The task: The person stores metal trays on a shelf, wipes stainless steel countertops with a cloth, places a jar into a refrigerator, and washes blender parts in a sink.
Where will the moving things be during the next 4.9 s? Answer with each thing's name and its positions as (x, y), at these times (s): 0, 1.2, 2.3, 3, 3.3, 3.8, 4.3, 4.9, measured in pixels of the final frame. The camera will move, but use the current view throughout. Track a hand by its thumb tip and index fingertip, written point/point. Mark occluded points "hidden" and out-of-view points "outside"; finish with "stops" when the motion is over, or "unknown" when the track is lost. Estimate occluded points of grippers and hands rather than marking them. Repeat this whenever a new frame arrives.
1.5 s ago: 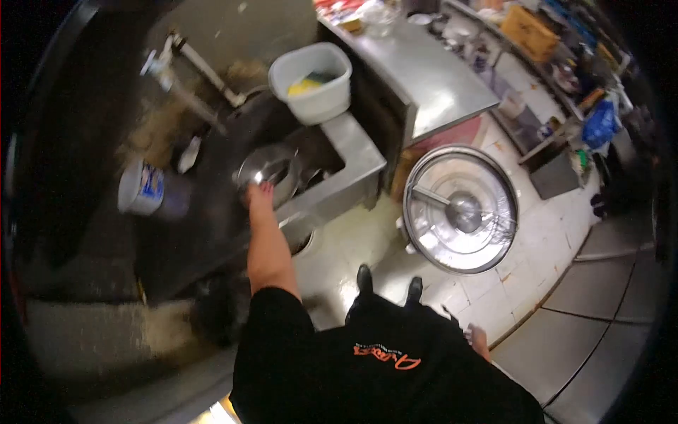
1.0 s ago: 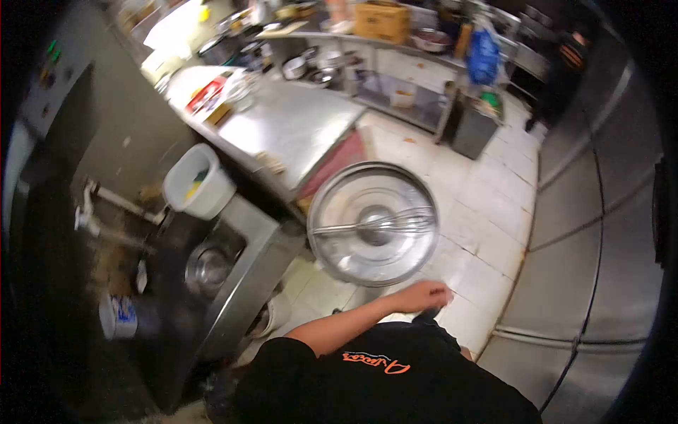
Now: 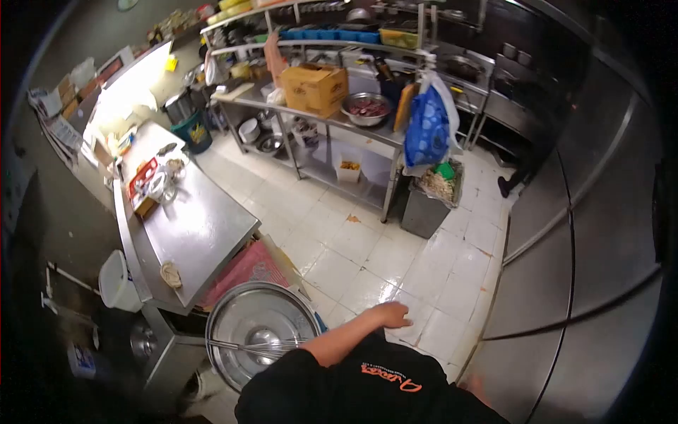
white chopper motor unit: hidden (165, 156) (156, 144) (154, 143) (155, 143) (157, 143) hidden hidden
glass chopper bowl: (162, 189) (162, 189) (162, 189) (162, 189) (162, 189) (160, 189) (189, 182) (290, 251)
clear plastic chopper lid: hidden (157, 186) (157, 186) (157, 186) (157, 186) (158, 187) (189, 181) (292, 246)
chopper blade with white shaft: hidden hidden (141, 195) (141, 195) (141, 195) (138, 184) (168, 184) (266, 281)
left hand: (411, 324)/(404, 313) (198, 192)/(202, 198) (159, 148)/(157, 160) (159, 140)/(154, 150) (158, 165)/(160, 169) (157, 181)/(160, 200) (192, 176)/(190, 193) (314, 239)/(322, 263)
right hand: (466, 365)/(462, 368) (262, 132)/(264, 137) (167, 140)/(157, 143) (162, 146)/(159, 147) (145, 149)/(141, 152) (135, 186)/(134, 192) (168, 179)/(168, 192) (258, 271)/(268, 289)

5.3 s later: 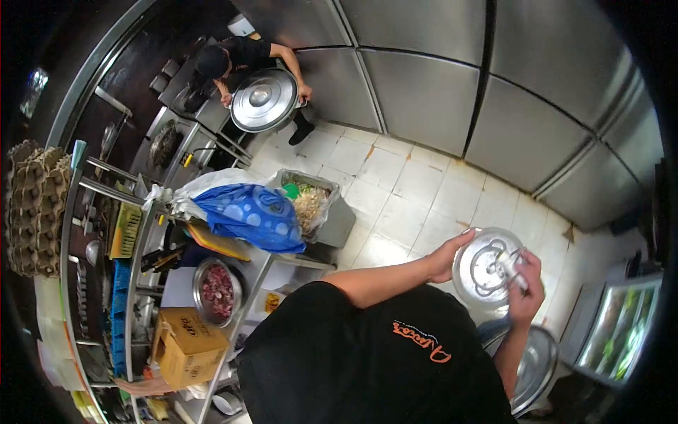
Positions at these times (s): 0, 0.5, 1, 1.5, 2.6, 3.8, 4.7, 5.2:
glass chopper bowl: (488, 270) (501, 189) (604, 213) (637, 313) hidden hidden hidden hidden
clear plastic chopper lid: (489, 266) (500, 188) (606, 213) (635, 313) hidden hidden hidden hidden
chopper blade with white shaft: (513, 269) (517, 179) (625, 219) (636, 313) hidden hidden outside hidden
left hand: (473, 231)/(493, 241) (478, 158)/(488, 166) (613, 184)/(607, 199) unknown
right hand: (512, 281)/(517, 268) (518, 189)/(513, 175) (630, 228)/(634, 215) unknown

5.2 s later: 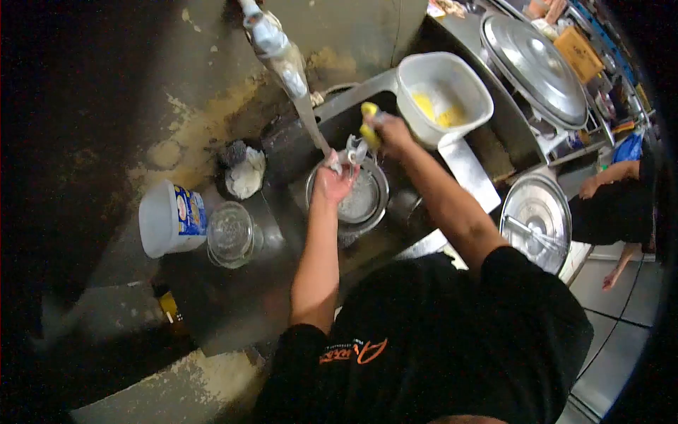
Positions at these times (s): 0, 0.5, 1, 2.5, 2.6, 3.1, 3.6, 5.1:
chopper blade with white shaft: (343, 159) (341, 151) (339, 148) (341, 153) (344, 153) (344, 156) (331, 164) (313, 225)
yellow and green sponge: (370, 124) (347, 137) (353, 158) (446, 107) stops
left hand: (343, 156)/(348, 156) (333, 146)/(343, 145) (333, 141)/(333, 140) (335, 153)/(341, 152) (338, 152)/(344, 151) (334, 149)/(336, 148) (321, 154)/(327, 156) (298, 226)/(306, 228)
right hand: (365, 124)/(362, 128) (353, 154)/(358, 148) (374, 152)/(368, 139) (343, 153)/(338, 151) (346, 152)/(342, 148) (352, 162)/(355, 164) (348, 154)/(348, 157) (307, 152)/(313, 162)

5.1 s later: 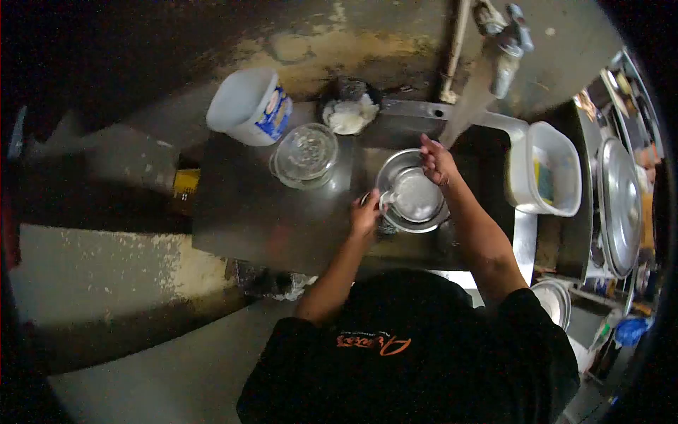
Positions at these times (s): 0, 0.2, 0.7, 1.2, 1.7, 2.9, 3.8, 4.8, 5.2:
clear plastic chopper lid: (306, 152) (306, 152) (347, 134) (454, 175) (456, 167) (441, 167) (456, 163) (446, 172) (448, 175)
chopper blade with white shaft: (386, 198) (307, 215) (276, 196) stops
yellow and green sponge: (545, 182) (545, 182) (545, 182) (539, 180) (518, 130) (446, 157) (453, 167) (540, 188) (540, 188)
left hand: (373, 190)/(378, 196) (296, 213)/(295, 215) (300, 189)/(275, 183) (448, 159)/(445, 159) (442, 141)/(444, 147) (421, 147)/(436, 150) (447, 151)/(456, 149) (439, 155)/(438, 153) (435, 149)/(440, 151)
right hand: (424, 135)/(424, 147) (363, 132)/(372, 144) (370, 131)/(368, 129) (536, 161)/(536, 154) (526, 131)/(527, 127) (450, 166)/(455, 163) (458, 164)/(461, 164) (522, 40)/(526, 61) (556, 71)/(541, 54)

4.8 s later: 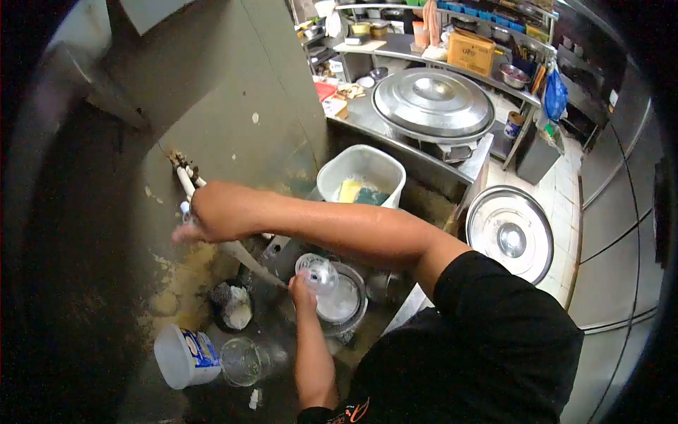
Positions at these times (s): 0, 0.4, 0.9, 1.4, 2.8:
clear plastic chopper lid: (317, 275) (321, 273) (305, 280) (296, 297) (300, 287)
left hand: (301, 272)/(302, 270) (297, 271)/(303, 266) (290, 269)/(300, 264) (278, 305)/(284, 300) (279, 301)/(297, 288)
right hand: (189, 236)/(212, 227) (223, 207)/(206, 218) (306, 286)/(295, 276) (286, 287)/(291, 283) (293, 272)/(294, 275)

